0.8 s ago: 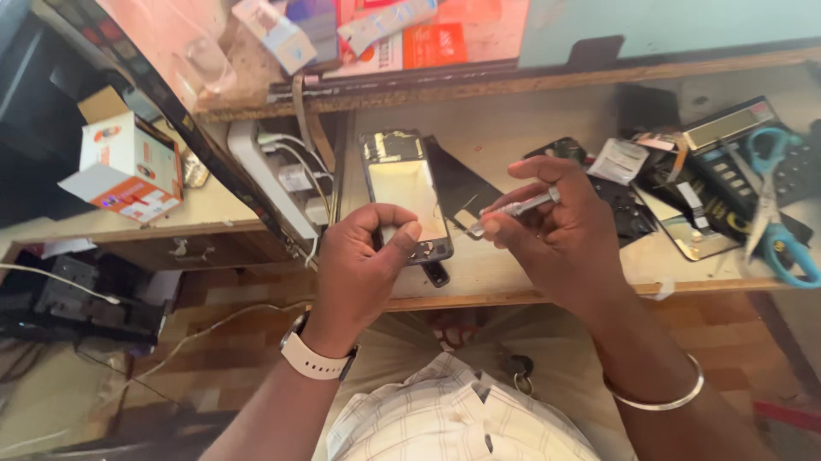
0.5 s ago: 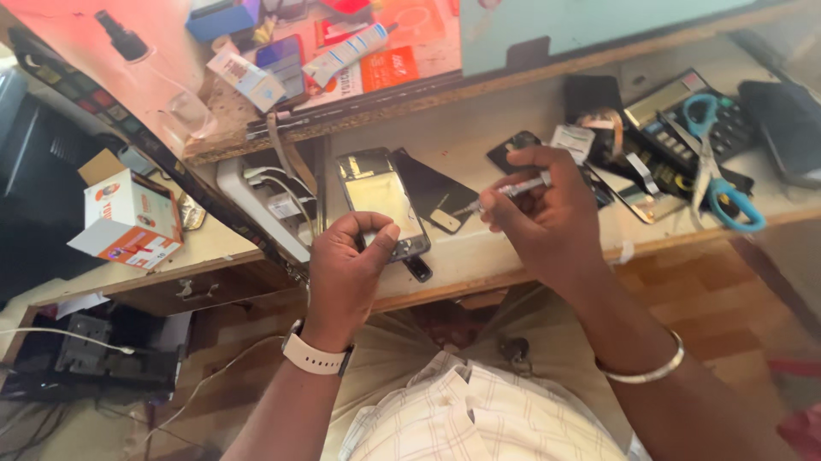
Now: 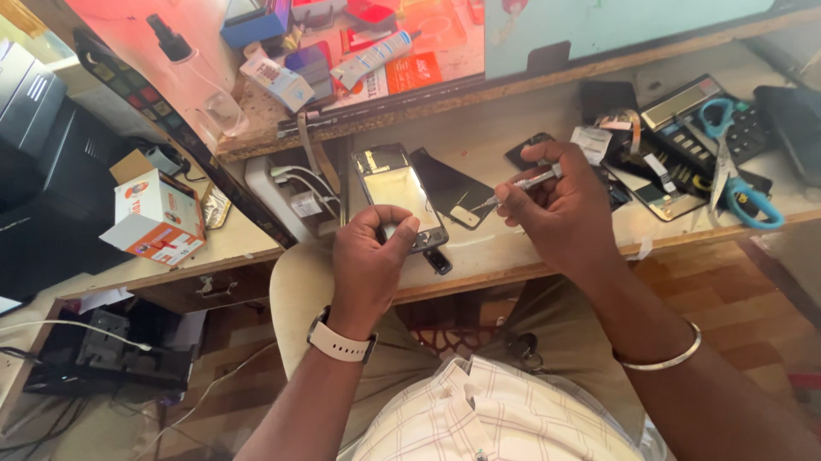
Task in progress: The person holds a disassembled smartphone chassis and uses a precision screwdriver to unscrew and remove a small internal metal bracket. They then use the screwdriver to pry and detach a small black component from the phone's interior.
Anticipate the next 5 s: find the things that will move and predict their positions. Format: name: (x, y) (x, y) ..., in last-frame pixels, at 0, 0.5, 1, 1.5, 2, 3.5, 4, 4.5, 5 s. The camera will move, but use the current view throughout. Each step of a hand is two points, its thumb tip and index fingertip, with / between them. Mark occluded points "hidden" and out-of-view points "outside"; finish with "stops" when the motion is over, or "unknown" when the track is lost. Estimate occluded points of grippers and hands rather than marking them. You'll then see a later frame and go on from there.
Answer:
disassembled smartphone chassis: (400, 200) (399, 198) (401, 197) (401, 199) (393, 195) (404, 201) (401, 202) (401, 205) (381, 193)
silver precision screwdriver: (521, 187) (521, 189) (521, 190) (522, 192) (521, 188) (479, 217) (479, 219) (477, 222) (495, 221)
left hand: (414, 222)/(410, 222) (414, 223)/(411, 224) (418, 222)/(414, 222) (417, 225)/(413, 226) (408, 223)/(407, 224) (416, 236)/(413, 233) (414, 236)/(411, 233) (417, 241)/(411, 232) (393, 227)/(395, 200)
right hand: (503, 188)/(525, 157) (503, 191)/(525, 160) (504, 192)/(524, 162) (503, 195)/(524, 165) (503, 192)/(526, 162) (468, 222)/(489, 188) (469, 227)/(487, 190) (469, 231)/(487, 194) (483, 227)/(506, 190)

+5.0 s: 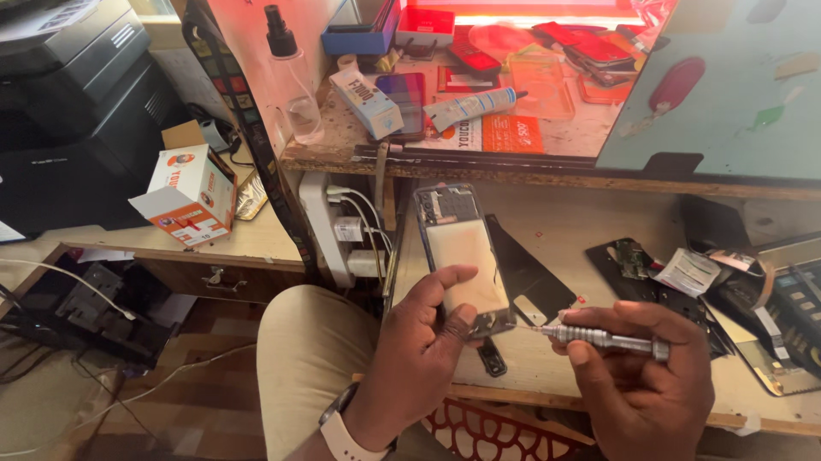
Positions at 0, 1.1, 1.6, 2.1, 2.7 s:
silver precision screwdriver: (600, 339) (561, 345) stops
left hand: (470, 308)/(476, 274) (475, 339)/(480, 266) (476, 340)/(476, 264) (476, 340)/(476, 264) (482, 352)/(472, 273)
right hand: (582, 341)/(625, 307) (545, 358)/(577, 316) (544, 357)/(574, 314) (542, 358)/(573, 314) (521, 345)/(558, 306)

